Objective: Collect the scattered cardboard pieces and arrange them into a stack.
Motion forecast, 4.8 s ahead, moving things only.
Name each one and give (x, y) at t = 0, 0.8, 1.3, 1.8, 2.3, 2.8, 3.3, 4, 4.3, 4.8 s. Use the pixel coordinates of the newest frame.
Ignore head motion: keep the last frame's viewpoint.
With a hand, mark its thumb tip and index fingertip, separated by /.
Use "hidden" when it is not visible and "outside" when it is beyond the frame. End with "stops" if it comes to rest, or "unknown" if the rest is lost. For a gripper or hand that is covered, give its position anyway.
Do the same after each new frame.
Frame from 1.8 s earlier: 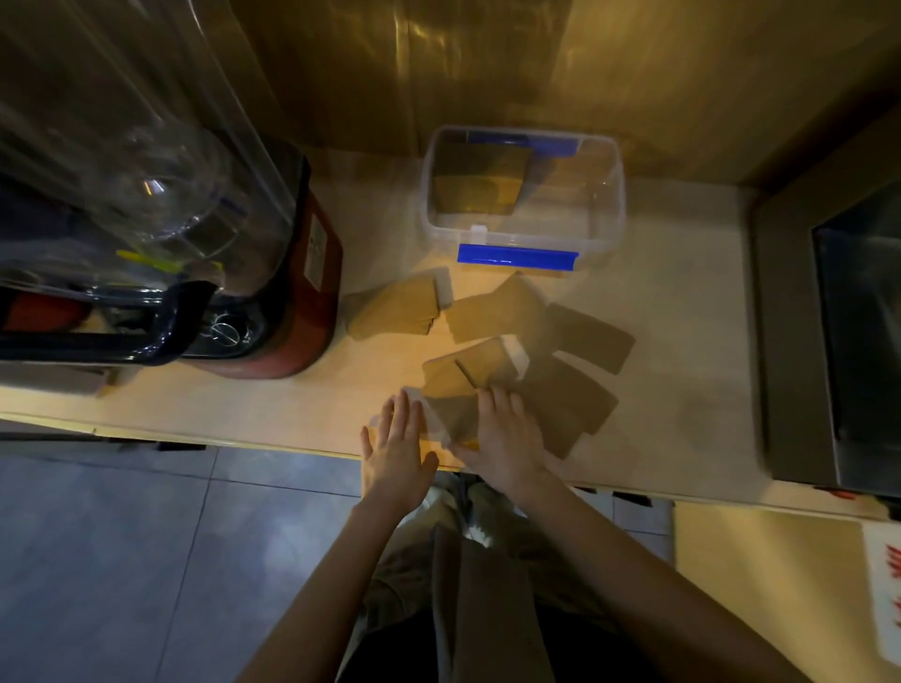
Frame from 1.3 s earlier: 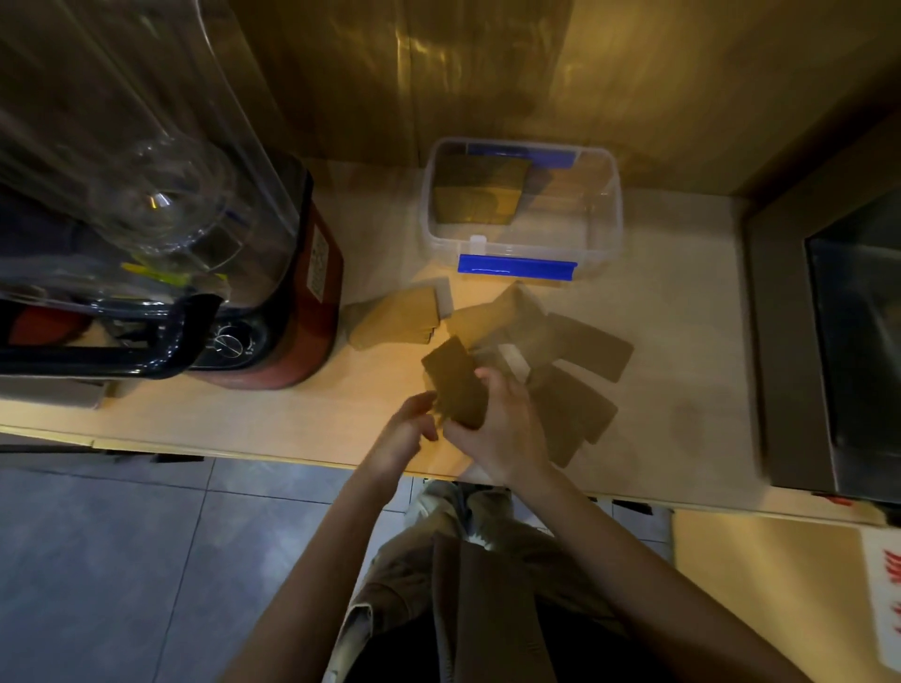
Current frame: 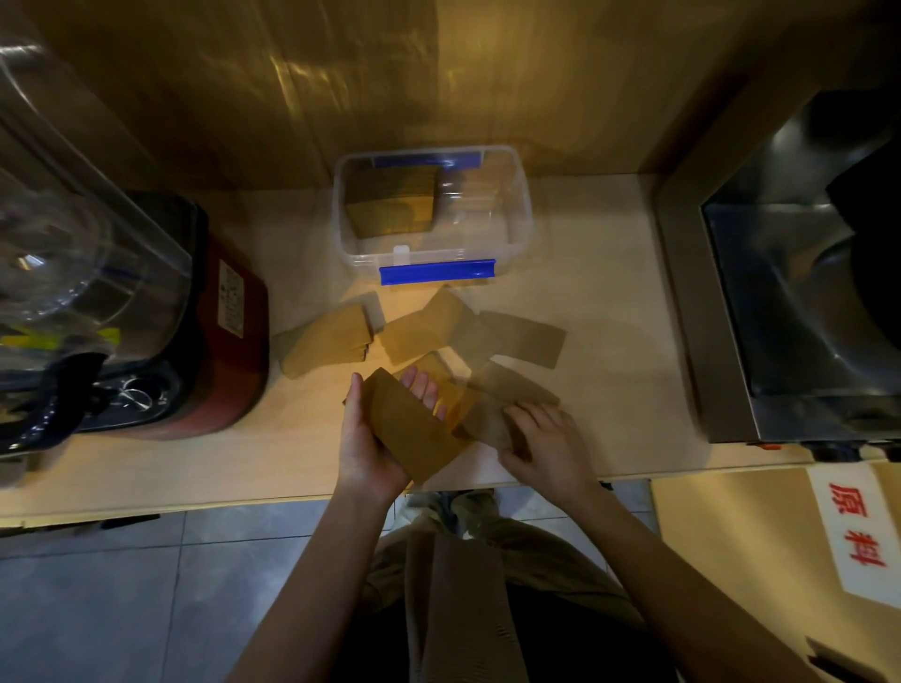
brown cardboard sleeve stack: (411, 425) (414, 380) (401, 389) (385, 393) (412, 384) (420, 387) (422, 388) (413, 397) (416, 412) (402, 421)
brown cardboard piece: (462, 328) (462, 328) (463, 322) (456, 324) (524, 335) (522, 337) (462, 327) hidden hidden hidden
brown cardboard piece: (525, 338) (525, 338) (525, 338) (525, 338) (505, 334) (503, 332) (484, 314) hidden hidden hidden
left hand: (362, 372)/(421, 365) (367, 337)/(426, 324) (361, 341)/(393, 340) (344, 348)/(379, 346) (374, 334)/(409, 335) (380, 336)/(419, 335) (364, 342)/(425, 332) (394, 357)/(423, 347) (392, 370)/(413, 354) (372, 378)/(395, 367)
right hand: (499, 448)/(505, 405) (433, 420)/(439, 379) (465, 347)/(480, 305) (463, 350)/(473, 309) (537, 364)/(541, 318) (530, 366)/(540, 321) (470, 368)/(494, 322) (426, 435)/(436, 392) (473, 412)/(472, 395) (516, 425)/(521, 378)

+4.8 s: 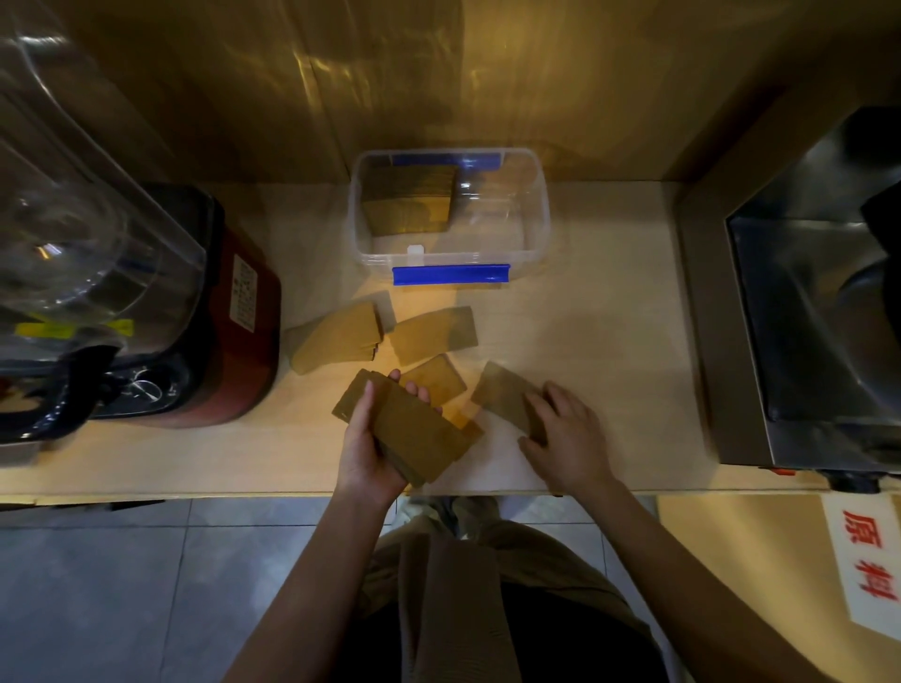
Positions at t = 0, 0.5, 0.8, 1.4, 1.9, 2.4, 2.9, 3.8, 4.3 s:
brown cardboard sleeve stack: (407, 427) (410, 417) (401, 409) (378, 422) (342, 452) (337, 453) (354, 441) (368, 427) (364, 415)
brown cardboard piece: (510, 397) (488, 358) (417, 371) hidden hidden hidden hidden hidden hidden
brown cardboard piece: (434, 380) (434, 380) (434, 380) (434, 380) (408, 396) (400, 374) (384, 380) hidden hidden
left hand: (379, 383)/(403, 370) (384, 373)/(408, 357) (367, 381)/(424, 359) (357, 387)/(378, 370) (308, 418)/(333, 400) (304, 419)/(331, 399) (326, 405)/(380, 380) (324, 388)/(365, 370) (310, 382)/(355, 363)
right hand: (522, 433)/(530, 386) (487, 396)/(500, 365) (420, 410)/(431, 382) (424, 395)/(423, 386) (431, 396)/(409, 373) (406, 403)/(414, 364) (404, 376)/(389, 389) (404, 379)/(413, 391) (455, 357)/(439, 315)

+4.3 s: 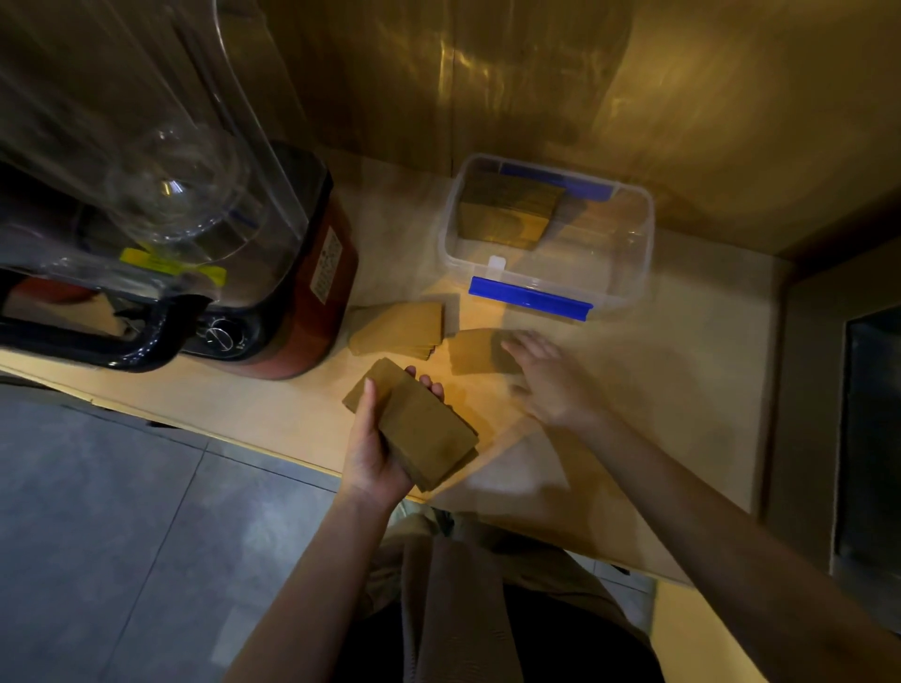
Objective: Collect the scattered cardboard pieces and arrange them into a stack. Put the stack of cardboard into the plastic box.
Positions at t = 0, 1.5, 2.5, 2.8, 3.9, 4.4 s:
brown cardboard sleeve stack: (415, 424) (449, 451) (515, 410) (517, 417) (478, 387) (398, 336)
left hand: (376, 380)/(417, 367) (446, 435)/(462, 394) (482, 416)/(480, 384) (483, 430)/(485, 383) (443, 390)/(443, 379) (358, 334)/(363, 351)
right hand: (510, 382)/(505, 335) (467, 483)/(473, 433) (539, 440)/(546, 412) (539, 439)/(558, 406) (520, 392)/(516, 393) (432, 317)/(434, 329)

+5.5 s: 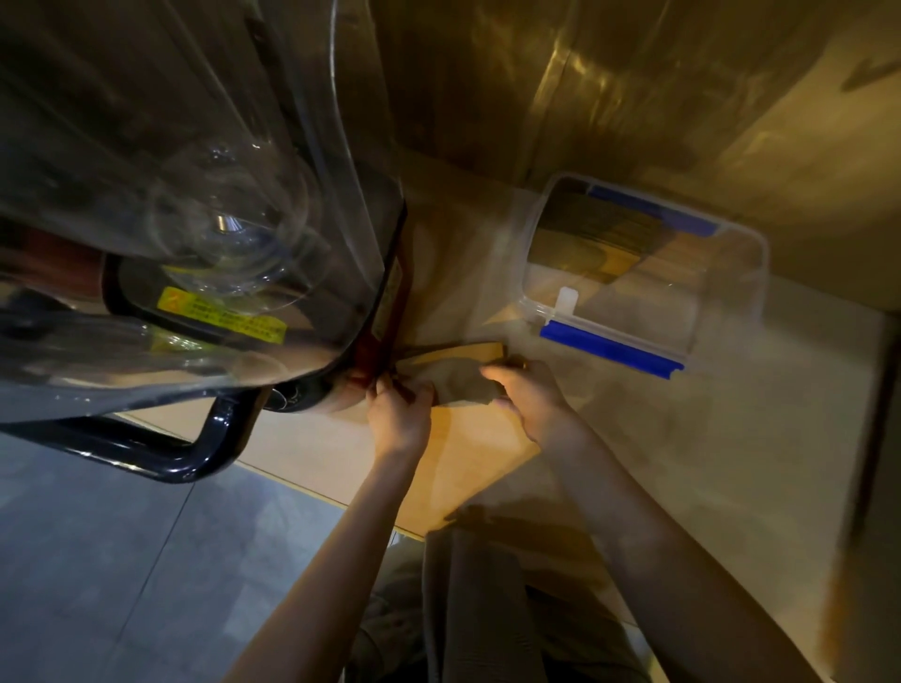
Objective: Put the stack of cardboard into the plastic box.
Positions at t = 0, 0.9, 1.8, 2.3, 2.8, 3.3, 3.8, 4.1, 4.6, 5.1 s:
brown cardboard sleeve stack: (449, 375) (570, 467) (569, 453) (568, 458) (564, 457) (595, 412) (635, 268) (606, 265) (592, 261) (589, 261)
left hand: (427, 382)/(393, 370) (539, 481)/(518, 413) (540, 479)/(519, 413) (539, 477)/(519, 420) (527, 469)/(519, 415) (550, 413)/(545, 379) (586, 275)/(579, 222) (555, 275)/(555, 228) (545, 270)/(546, 202) (558, 274)/(555, 207)
right hand: (479, 369)/(486, 365) (597, 503)/(618, 454) (591, 494)/(624, 445) (588, 491)/(625, 442) (596, 491)/(610, 451) (624, 440)/(633, 414) (671, 298)/(698, 271) (628, 302)/(634, 281) (612, 290)/(621, 266) (642, 250)/(610, 253)

